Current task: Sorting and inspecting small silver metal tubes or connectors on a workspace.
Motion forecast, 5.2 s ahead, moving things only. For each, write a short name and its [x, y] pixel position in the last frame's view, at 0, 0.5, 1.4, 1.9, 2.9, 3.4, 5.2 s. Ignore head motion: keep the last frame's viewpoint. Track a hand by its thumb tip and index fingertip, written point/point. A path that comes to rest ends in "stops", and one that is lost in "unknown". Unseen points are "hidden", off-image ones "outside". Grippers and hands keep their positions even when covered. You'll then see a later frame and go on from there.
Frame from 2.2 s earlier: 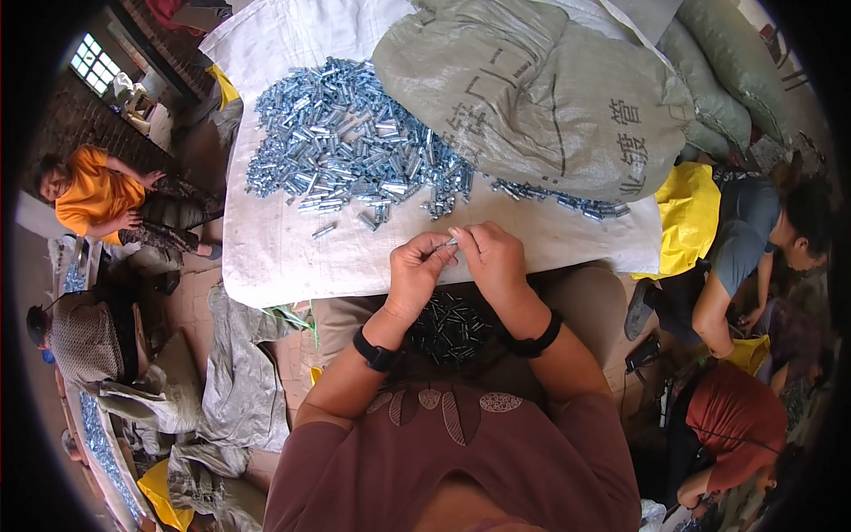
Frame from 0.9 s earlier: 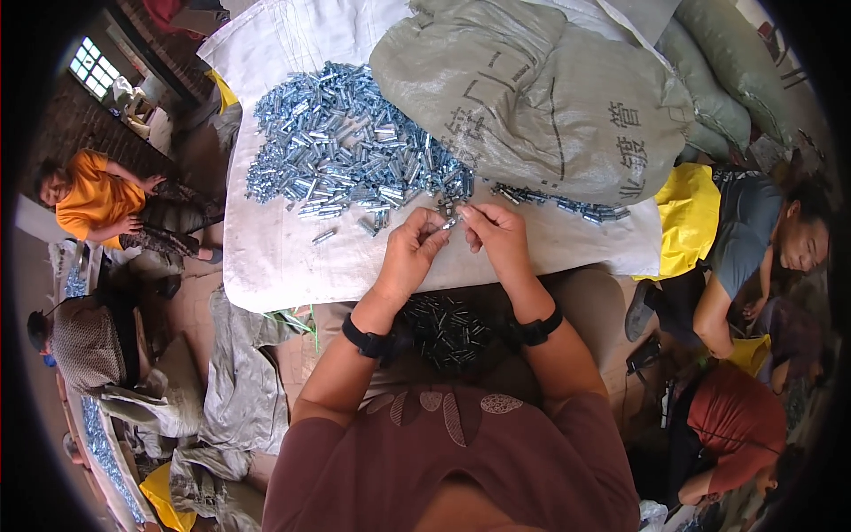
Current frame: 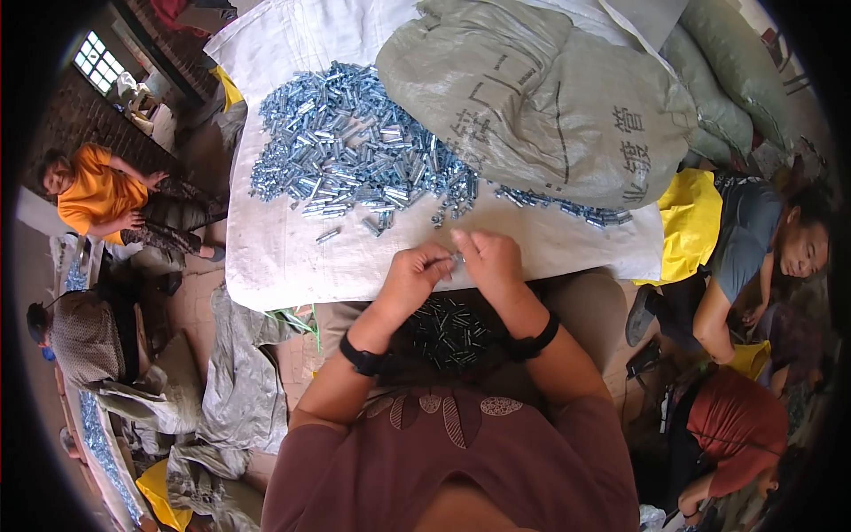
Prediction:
silver metal tube: hidden [418, 199] [456, 237] [441, 252] hidden hidden hidden
silver metal tube: hidden hidden hidden hidden [412, 240] [445, 237] hidden
silver metal tube: hidden hidden hidden hidden hidden [400, 216] [441, 236]
left hand: [449, 257]/[448, 259] [417, 204]/[411, 202] [450, 247]/[452, 244] [441, 255]/[443, 256] [411, 245]/[410, 234] [439, 247]/[437, 239] [436, 245]/[431, 241]
right hand: [464, 232]/[465, 233] [465, 214]/[475, 210] [465, 228]/[465, 233] [452, 242]/[455, 240] [464, 218]/[467, 212] [459, 224]/[454, 228] [456, 223]/[450, 227]

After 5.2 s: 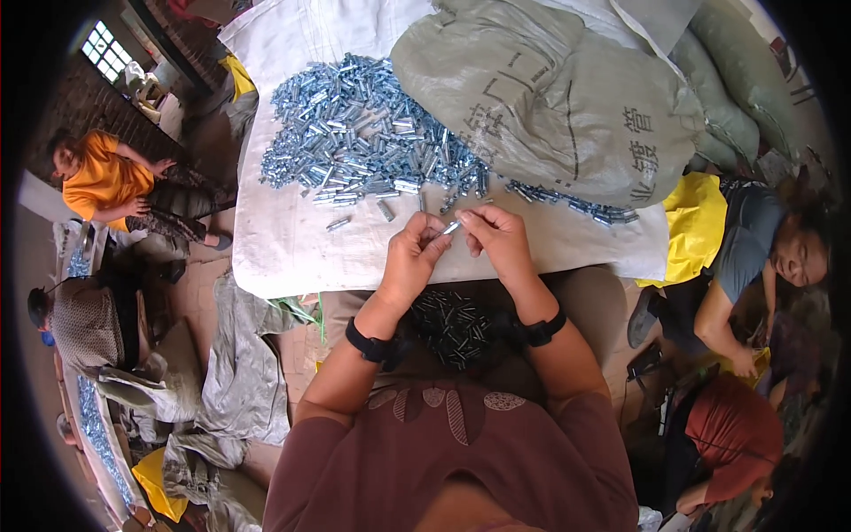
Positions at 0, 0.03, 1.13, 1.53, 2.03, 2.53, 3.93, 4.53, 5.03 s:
silver metal tube: [451, 227] [453, 229] [457, 268] hidden hidden hidden hidden hidden hidden
silver metal tube: [386, 210] [386, 210] [386, 210] [386, 210] [386, 210] [386, 210] [444, 230] [454, 233] [461, 241]
left hand: [445, 237]/[440, 233] [449, 239]/[446, 235] [443, 247]/[446, 238] [429, 211]/[439, 197] [437, 234]/[434, 225] [450, 241]/[451, 231] [439, 239]/[438, 231] [454, 240]/[456, 238] [458, 250]/[463, 243]
right hand: [465, 215]/[459, 219] [465, 217]/[459, 220] [469, 220]/[469, 217] [457, 211]/[461, 204] [464, 213]/[462, 205] [468, 220]/[468, 222] [463, 217]/[456, 216] [475, 218]/[470, 223] [468, 230]/[472, 234]

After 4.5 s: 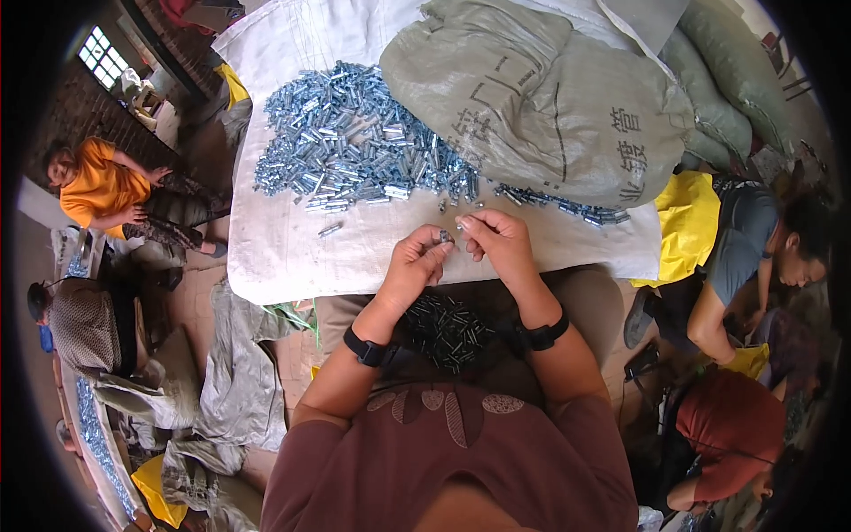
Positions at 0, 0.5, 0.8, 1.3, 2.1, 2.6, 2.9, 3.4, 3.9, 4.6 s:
silver metal tube: hidden hidden hidden hidden [416, 213] [415, 232] [429, 255] [438, 260] [444, 267] [441, 273]
left hand: [445, 243]/[447, 241] [450, 253]/[454, 247] [445, 255]/[451, 252] [459, 185]/[458, 179] [412, 221]/[411, 212] [417, 241]/[412, 233] [427, 255]/[425, 247] [441, 269]/[440, 263] [447, 277]/[447, 271] [452, 278]/[455, 271]
right hand: [465, 221]/[461, 227] [458, 234]/[463, 237] [447, 241]/[461, 249] [477, 197]/[486, 188] [471, 220]/[474, 212] [464, 230]/[462, 228] [461, 245]/[454, 241] [467, 253]/[460, 254] [467, 251]/[461, 254] [452, 267]/[458, 268]

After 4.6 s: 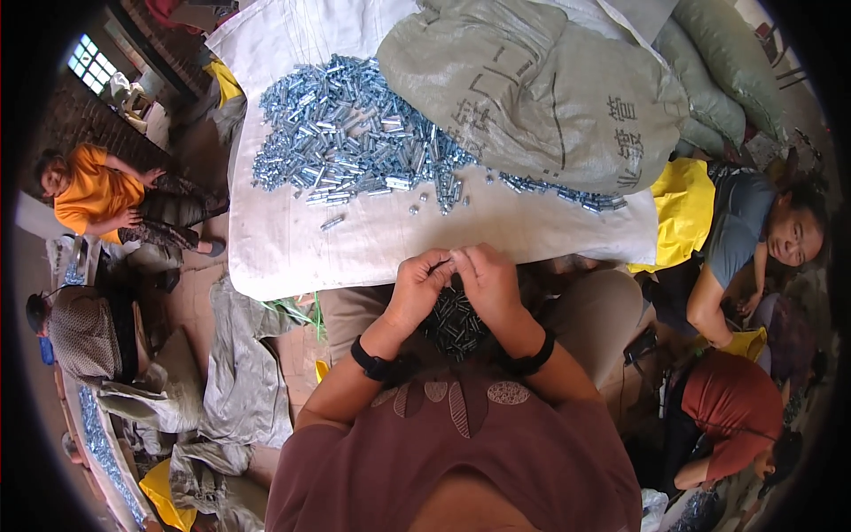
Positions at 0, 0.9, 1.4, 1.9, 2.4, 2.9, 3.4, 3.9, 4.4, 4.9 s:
silver metal tube: hidden hidden [465, 220] [457, 241] hidden hidden hidden hidden hidden hidden
silver metal tube: hidden hidden hidden hidden hidden hidden [453, 211] [444, 238] [451, 249] [447, 260]
left hand: [455, 266]/[458, 260] [458, 196]/[452, 186] [463, 230]/[461, 221] [461, 245]/[459, 244] [447, 214]/[443, 211] [446, 190]/[444, 185] [451, 214]/[451, 209] [449, 246]/[455, 243] [452, 256]/[461, 258] [455, 264]/[463, 267]
right hand: [456, 256]/[461, 257] [493, 202]/[495, 197] [480, 211]/[473, 213] [466, 236]/[473, 239] [451, 217]/[459, 208] [480, 204]/[479, 196] [474, 206]/[466, 202] [463, 223]/[455, 218] [463, 234]/[459, 240] [451, 256]/[458, 252]

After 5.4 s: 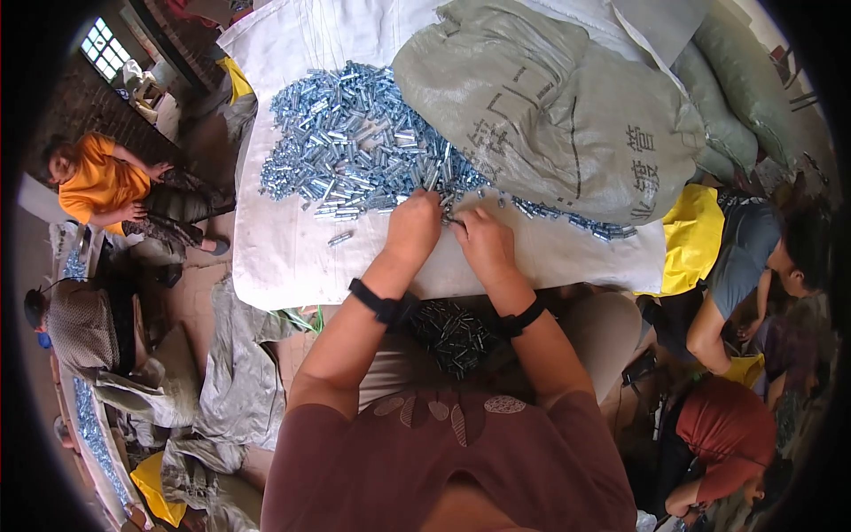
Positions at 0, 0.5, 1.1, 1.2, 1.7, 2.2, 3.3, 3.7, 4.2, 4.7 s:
silver metal tube: hidden hidden [466, 250] [465, 252] [455, 257] [440, 248] [451, 264] [448, 273] hidden hidden
left hand: [443, 209]/[437, 204] [450, 200]/[443, 196] [460, 254]/[460, 247] [459, 255]/[460, 250] [453, 259]/[451, 259] [435, 247]/[435, 250] [437, 254]/[439, 260] [441, 262]/[442, 271] [426, 253]/[426, 245] [412, 214]/[408, 206]
right hand: [454, 226]/[460, 219] [476, 220]/[478, 212] [480, 244]/[475, 247] [477, 245]/[474, 250] [464, 261]/[469, 255] [448, 252]/[453, 245] [464, 259]/[448, 257] [461, 268]/[442, 254] [457, 229]/[458, 213] [461, 223]/[466, 220]

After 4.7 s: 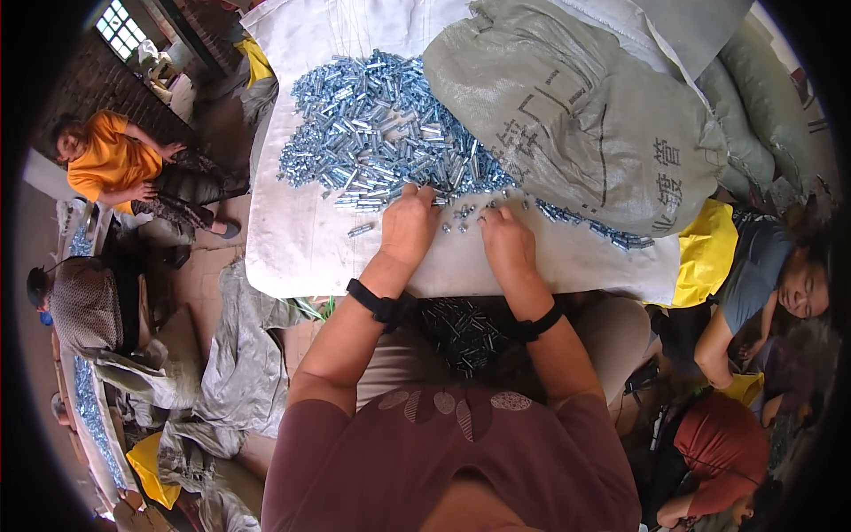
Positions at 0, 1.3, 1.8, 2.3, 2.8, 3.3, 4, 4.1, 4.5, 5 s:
silver metal tube: hidden [464, 272] [460, 271] [464, 281] [469, 276] [470, 283] [470, 296] [468, 296] hidden hidden
silver metal tube: hidden [412, 224] [412, 224] [412, 224] [412, 224] [412, 224] [412, 224] [412, 224] [414, 227] [451, 259]
left hand: [433, 210]/[429, 202] [452, 272]/[456, 269] [451, 270]/[454, 268] [450, 277]/[454, 276] [460, 282]/[463, 275] [462, 290]/[462, 281] [459, 294]/[463, 288] [457, 295]/[461, 289] [418, 242]/[418, 227] [446, 262]/[447, 251]
right hand: [481, 222]/[487, 220] [478, 262]/[477, 266] [472, 265]/[475, 270] [474, 269]/[468, 274] [479, 268]/[475, 268] [485, 272]/[479, 278] [475, 285]/[471, 292] [472, 283]/[466, 293] [462, 235]/[468, 224] [479, 254]/[475, 252]

